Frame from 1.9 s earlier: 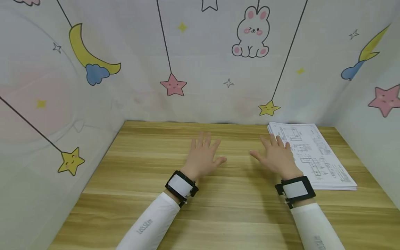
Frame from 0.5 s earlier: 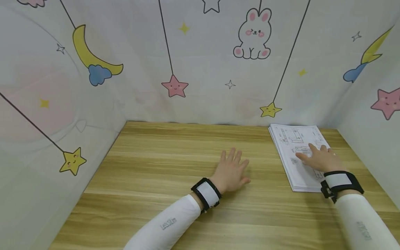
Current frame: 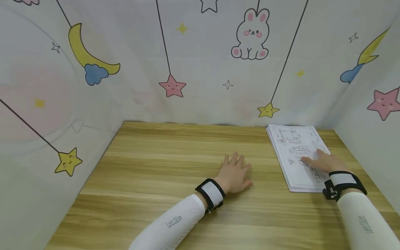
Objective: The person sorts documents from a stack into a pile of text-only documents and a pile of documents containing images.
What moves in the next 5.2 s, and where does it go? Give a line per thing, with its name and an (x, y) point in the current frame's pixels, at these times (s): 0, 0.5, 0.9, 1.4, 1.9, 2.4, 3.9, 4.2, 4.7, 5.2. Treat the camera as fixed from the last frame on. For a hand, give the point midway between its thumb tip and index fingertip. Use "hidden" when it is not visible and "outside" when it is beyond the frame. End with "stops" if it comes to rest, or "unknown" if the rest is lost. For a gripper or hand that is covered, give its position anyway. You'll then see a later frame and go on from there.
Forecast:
technical drawing sheet: (306, 156) (306, 156) (298, 156) (295, 156) (295, 156) (295, 155) (294, 153) (293, 153) (294, 156) (293, 156)
left hand: (248, 172) (250, 174) (254, 177) (267, 182) (272, 163) (267, 153) (265, 162) (261, 163) (261, 160) (259, 156)
right hand: (306, 154) (306, 155) (298, 156) (303, 153) (300, 154) (299, 154) (295, 155) (301, 151) (307, 155) (305, 158)

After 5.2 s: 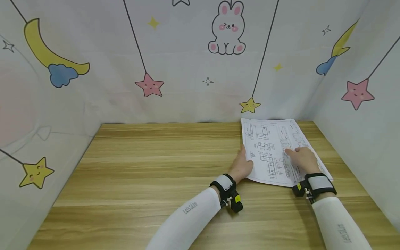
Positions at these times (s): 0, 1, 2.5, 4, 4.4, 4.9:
technical drawing sheet: (274, 151) (267, 146) (258, 151) (221, 142) (206, 143) (188, 145)
left hand: (242, 152) (237, 150) (234, 152) (196, 140) (182, 143) (165, 145)
right hand: (286, 151) (285, 147) (271, 142) (240, 137) (225, 137) (207, 139)

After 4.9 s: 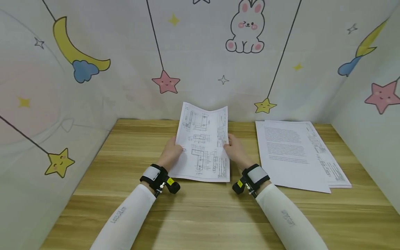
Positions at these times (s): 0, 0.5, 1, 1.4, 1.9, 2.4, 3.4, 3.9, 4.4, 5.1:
technical drawing sheet: (202, 143) (183, 145) (172, 148) (167, 149) (166, 151) (165, 151) stops
left hand: (178, 143) (159, 143) (147, 146) (143, 147) (141, 149) (141, 152) (171, 132) (195, 132) (215, 138) (241, 153)
right hand: (220, 138) (200, 142) (190, 147) (186, 149) (187, 157) (186, 158) (214, 146) (251, 140) (277, 144) (292, 150)

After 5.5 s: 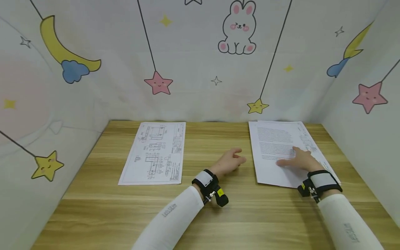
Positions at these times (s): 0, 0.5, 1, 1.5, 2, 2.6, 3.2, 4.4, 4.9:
text-only sheet: (281, 153) (281, 153) (281, 153) (281, 151) (273, 143) (251, 130) (230, 134) (222, 148) (222, 150)
left hand: (239, 153) (249, 153) (258, 160) (265, 167) (248, 160) (226, 148) (206, 147) (201, 157) (196, 155)
right hand: (281, 154) (280, 156) (279, 156) (280, 153) (280, 144) (270, 135) (249, 137) (242, 147) (240, 149)

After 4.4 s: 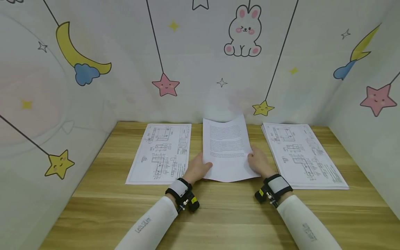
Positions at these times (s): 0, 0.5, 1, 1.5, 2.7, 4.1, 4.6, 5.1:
left hand: (206, 158) (202, 156) (203, 161) (202, 159) (225, 158) (265, 180) (276, 186) (282, 185)
right hand: (247, 149) (245, 151) (245, 154) (246, 155) (282, 148) (306, 155) stops

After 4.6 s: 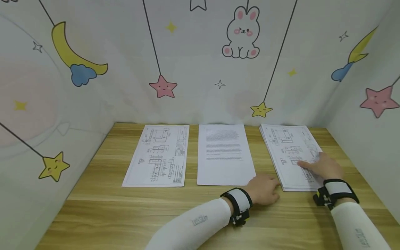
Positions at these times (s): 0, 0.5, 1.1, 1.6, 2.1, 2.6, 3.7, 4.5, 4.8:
technical drawing sheet: (300, 156) (299, 156) (295, 156) (291, 155) (287, 156) (281, 148) (242, 133) (222, 140) (213, 140)
left hand: (275, 188) (280, 188) (281, 185) (271, 164) (270, 167) (256, 164) (213, 149) (196, 144) (188, 144)
right hand: (306, 159) (303, 159) (298, 160) (293, 161) (288, 165) (286, 155) (265, 135) (240, 142) (230, 144)

